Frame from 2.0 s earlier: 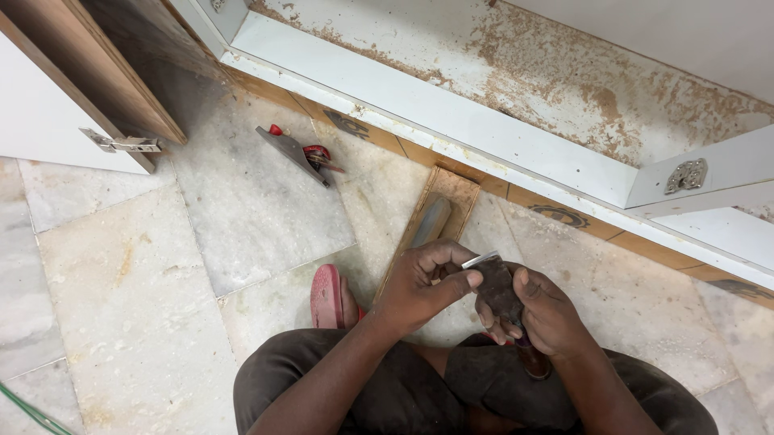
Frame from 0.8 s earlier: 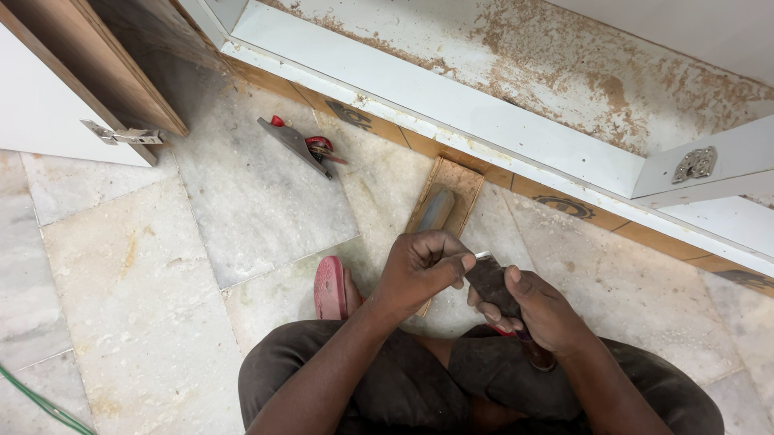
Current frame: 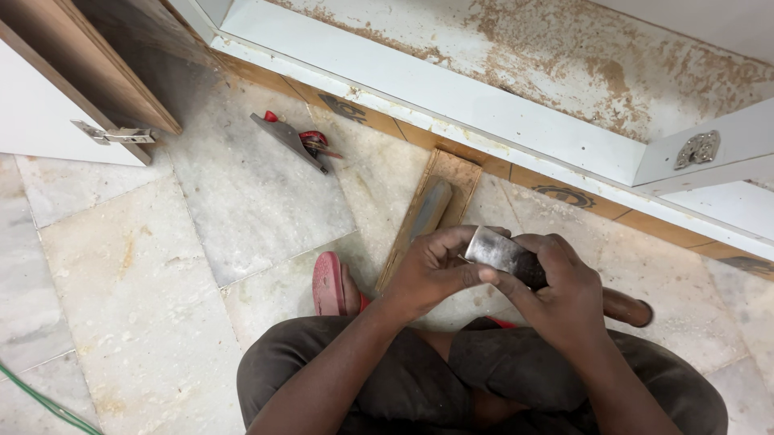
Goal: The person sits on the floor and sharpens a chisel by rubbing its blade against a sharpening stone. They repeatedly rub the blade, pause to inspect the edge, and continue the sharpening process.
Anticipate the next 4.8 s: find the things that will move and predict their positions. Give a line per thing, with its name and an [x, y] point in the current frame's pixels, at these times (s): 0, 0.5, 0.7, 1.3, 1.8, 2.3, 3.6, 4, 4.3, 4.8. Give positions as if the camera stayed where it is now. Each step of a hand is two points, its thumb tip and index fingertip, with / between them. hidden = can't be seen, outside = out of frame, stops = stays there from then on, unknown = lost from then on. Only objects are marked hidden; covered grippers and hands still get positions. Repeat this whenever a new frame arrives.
wide chisel with wooden handle: [551, 278] [551, 289] [539, 293] [526, 296] stops
left hand: [487, 269]/[496, 237] [485, 266]/[492, 244] [483, 263]/[488, 240] [479, 260]/[466, 240] [478, 258]/[463, 241] [449, 229]/[472, 223] [443, 231]/[452, 247] [468, 250]/[470, 235] [477, 257]/[479, 238] [477, 261]/[486, 226]
right hand: [495, 276]/[522, 242] [486, 280]/[524, 250] [482, 285]/[517, 256] [477, 288]/[508, 262] [475, 286]/[504, 265] [482, 280]/[506, 264] [483, 284]/[510, 265] stops

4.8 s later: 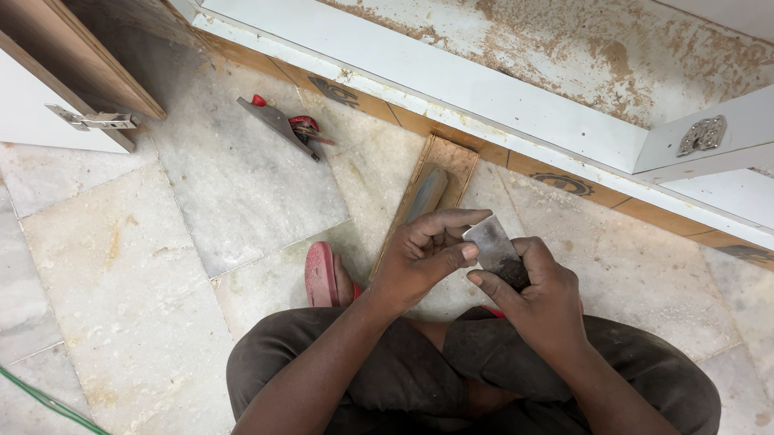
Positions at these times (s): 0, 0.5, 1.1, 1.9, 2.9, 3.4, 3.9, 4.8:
wide chisel with wooden handle: [522, 286] [521, 287] [521, 286] [495, 251] [507, 246] [507, 249] [499, 266] [505, 240]
gray sharpening stone: [427, 198] [427, 198] [427, 198] [423, 203] [423, 216] stops
left hand: [474, 252]/[483, 217] [469, 245]/[473, 225] [471, 250]/[480, 215] [423, 221]/[412, 206] [445, 266]/[432, 206] [432, 253]/[434, 197] [427, 266]/[436, 202] [425, 262]/[434, 204]
right hand: [475, 278]/[503, 260] [474, 279]/[502, 257] [477, 277]/[493, 248] [459, 248]/[470, 209] [442, 229]/[440, 203] [444, 221]/[447, 199] [445, 224]/[444, 199] [445, 231]/[447, 207]

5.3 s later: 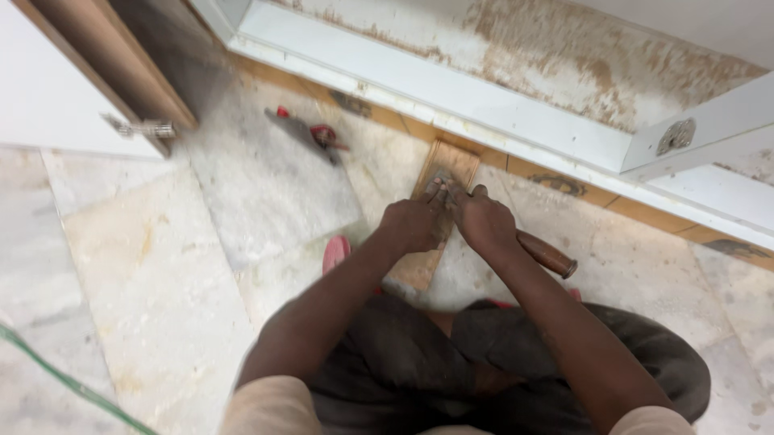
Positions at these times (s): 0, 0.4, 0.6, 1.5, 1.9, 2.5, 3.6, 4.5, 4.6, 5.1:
wide chisel with wooden handle: [508, 231] [504, 242] [506, 260] [511, 240] [514, 236] [504, 259] [503, 257] [529, 249] [528, 254] [522, 252]
left hand: [434, 258]/[438, 201] [425, 250]/[430, 209] [419, 263]/[436, 209] [433, 246]/[441, 194] [430, 245]/[441, 192] [423, 256]/[442, 196] [429, 259]/[439, 205] [423, 235]/[400, 200] [420, 235]/[399, 203] [431, 239]/[403, 205]
right hand: [455, 220]/[458, 208] [449, 225]/[451, 208] [450, 223]/[452, 206] [454, 222]/[456, 202] [453, 217]/[453, 197] [451, 216]/[455, 195] [448, 224]/[452, 201] [546, 204]/[507, 218] [549, 212]/[508, 225] [543, 208]/[504, 221]

